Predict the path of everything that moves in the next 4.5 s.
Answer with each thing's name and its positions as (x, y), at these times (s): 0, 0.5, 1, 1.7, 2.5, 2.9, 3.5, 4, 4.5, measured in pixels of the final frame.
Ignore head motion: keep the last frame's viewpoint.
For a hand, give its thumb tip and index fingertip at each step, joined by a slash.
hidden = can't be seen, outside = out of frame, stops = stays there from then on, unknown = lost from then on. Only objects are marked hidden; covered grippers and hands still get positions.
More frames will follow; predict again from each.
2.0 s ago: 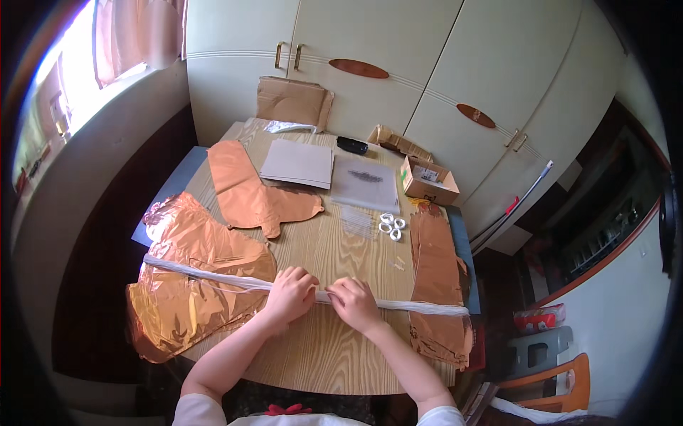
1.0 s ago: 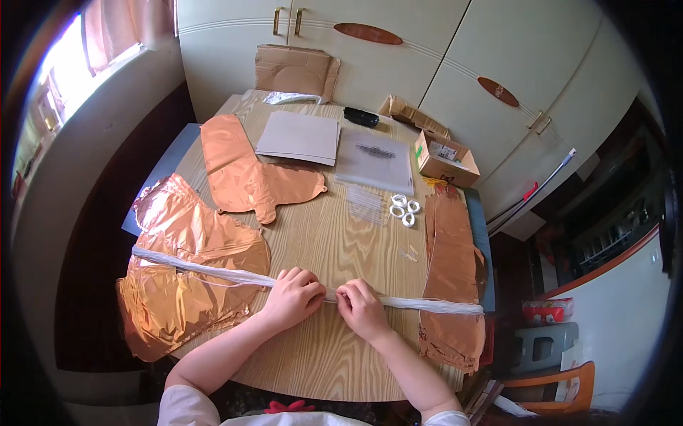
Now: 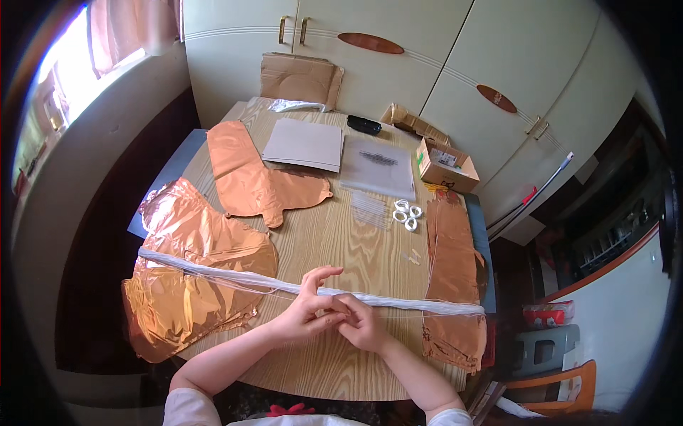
white string coil: (344, 314) (334, 298) (336, 305) (326, 301) (334, 309) (333, 297) (331, 295) (337, 312) (334, 297)
left hand: (342, 319)/(342, 312) (311, 286)/(318, 286) (327, 312)/(334, 313) (322, 306)/(319, 314) (326, 307)/(329, 305) (325, 313)/(332, 312) (322, 306)/(328, 307) (328, 309)/(336, 309) (325, 312)/(335, 308)
right hand: (336, 321)/(333, 304) (350, 297)/(347, 301) (347, 301)/(346, 301) (338, 313)/(342, 311) (340, 313)/(343, 311) (338, 314)/(339, 312) (339, 313)/(341, 313) (346, 310)/(347, 309) (339, 313)/(342, 309)

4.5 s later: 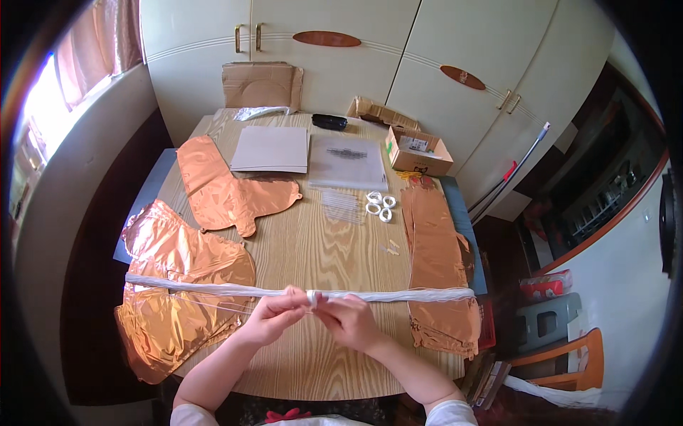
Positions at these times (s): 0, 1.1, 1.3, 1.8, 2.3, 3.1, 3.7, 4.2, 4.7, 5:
white string coil: (312, 298) (315, 295) (319, 315) (321, 294) (323, 309) (313, 314) (403, 216) (395, 213) stops
left hand: (305, 315)/(314, 309) (309, 307)/(317, 304) (312, 319)/(320, 317) (312, 313)/(327, 294) (319, 319)/(323, 312) (313, 315)/(314, 311) (303, 295)/(305, 289) (306, 299)/(309, 293) (297, 296)/(299, 291) (303, 302)/(302, 297)
right hand: (320, 314)/(323, 310) (319, 316)/(321, 311) (328, 306)/(329, 303) (324, 305)/(325, 302) (322, 311)/(334, 305) (324, 314)/(318, 308) (405, 212)/(405, 212) (399, 209)/(398, 208) (320, 301)/(321, 297) (320, 298)/(322, 296)

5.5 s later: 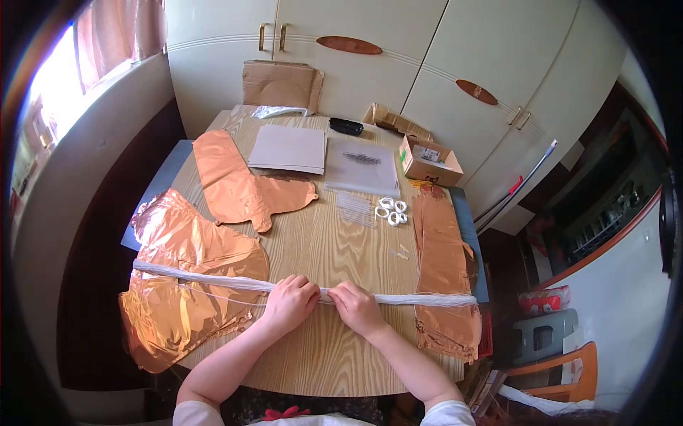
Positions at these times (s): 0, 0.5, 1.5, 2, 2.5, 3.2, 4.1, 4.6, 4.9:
white string coil: hidden hidden (334, 297) (326, 289) (326, 282) (325, 285) (314, 286) (324, 296) (322, 281)
left hand: (317, 297)/(314, 293) (319, 299)/(318, 292) (316, 305)/(317, 311) (315, 292)/(319, 283) (283, 260)/(281, 262) (281, 297)/(286, 301) (309, 300)/(314, 303) (316, 296)/(317, 294) (318, 297)/(317, 302)
right hand: (333, 296)/(334, 293) (336, 290)/(339, 289) (343, 294)/(341, 292) (344, 302)/(341, 303) (355, 291)/(350, 295) (359, 277)/(355, 284) (334, 303)/(332, 301) (334, 314)/(332, 311) (333, 313)/(332, 311)

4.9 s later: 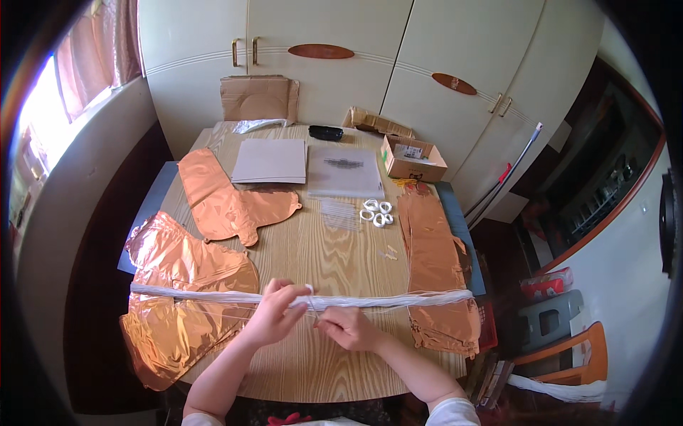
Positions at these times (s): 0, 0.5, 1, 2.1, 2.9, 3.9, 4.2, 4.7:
white string coil: (308, 289) (304, 312) (311, 294) (314, 319) (314, 310) (297, 287) (296, 288) (317, 313)
left hand: (305, 305)/(305, 310) (301, 318)/(309, 316) (304, 302)/(308, 305) (307, 320)/(316, 320) (307, 309)/(309, 312) (298, 295)/(305, 287) (293, 297)/(303, 290) (313, 321)/(323, 313)
right hand: (323, 319)/(322, 318) (324, 315)/(323, 312) (323, 320)/(322, 319) (325, 311)/(322, 312) (325, 319)/(320, 318) (317, 349)/(314, 345) (330, 310)/(330, 298) (324, 311)/(319, 303)

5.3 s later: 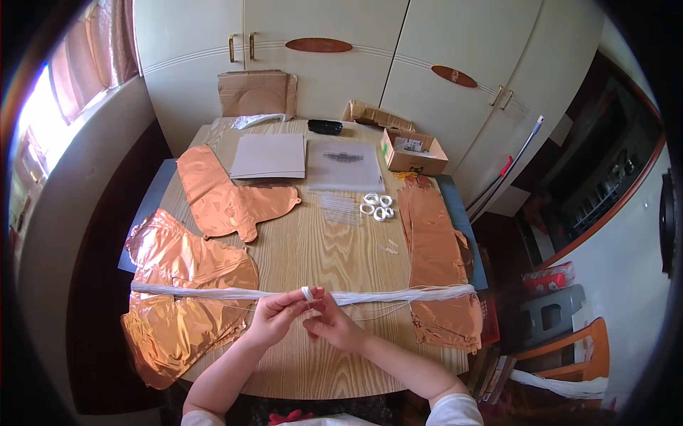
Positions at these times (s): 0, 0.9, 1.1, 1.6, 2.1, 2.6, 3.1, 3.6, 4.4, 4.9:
white string coil: (307, 294) (310, 304) (309, 290) (298, 291) (312, 303) (317, 313) (318, 311) (370, 234) (397, 209) (390, 209)
left hand: (301, 302)/(312, 291) (304, 312)/(316, 306) (307, 303)/(318, 298) (298, 302)/(305, 296) (311, 309)/(317, 306) (316, 320)/(320, 317) (318, 317)/(325, 312) (291, 290)/(297, 275) (302, 296)/(308, 286) (307, 309)/(308, 303)
right hand: (308, 317)/(305, 299) (320, 311)/(320, 305) (323, 315)/(323, 312) (321, 312)/(320, 305) (326, 309)/(315, 294) (327, 316)/(320, 310) (330, 310)/(327, 309) (379, 233)/(377, 234) (404, 205)/(404, 207) (326, 319)/(336, 315)

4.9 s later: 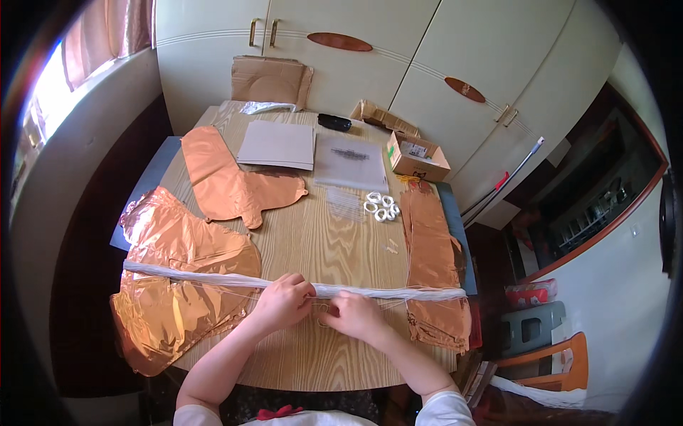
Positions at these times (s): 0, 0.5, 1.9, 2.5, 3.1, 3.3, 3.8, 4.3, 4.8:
white string strand: (320, 311) (322, 309) (330, 305) (329, 306) (325, 299) (318, 292) (320, 299) (319, 290) (316, 303)
left hand: (308, 301)/(310, 294) (312, 305)/(319, 294) (308, 294)/(305, 287) (326, 319)/(329, 311) (301, 299)/(312, 301) (305, 287)/(313, 265) (307, 295)/(310, 296) (311, 299)/(323, 292) (314, 308)/(315, 312)
right hand: (326, 312)/(335, 308) (329, 308)/(336, 303) (336, 306)/(331, 306) (335, 298)/(329, 300) (335, 295)/(329, 298) (324, 309)/(322, 307) (333, 303)/(329, 302) (327, 310)/(323, 310) (332, 309)/(330, 311)

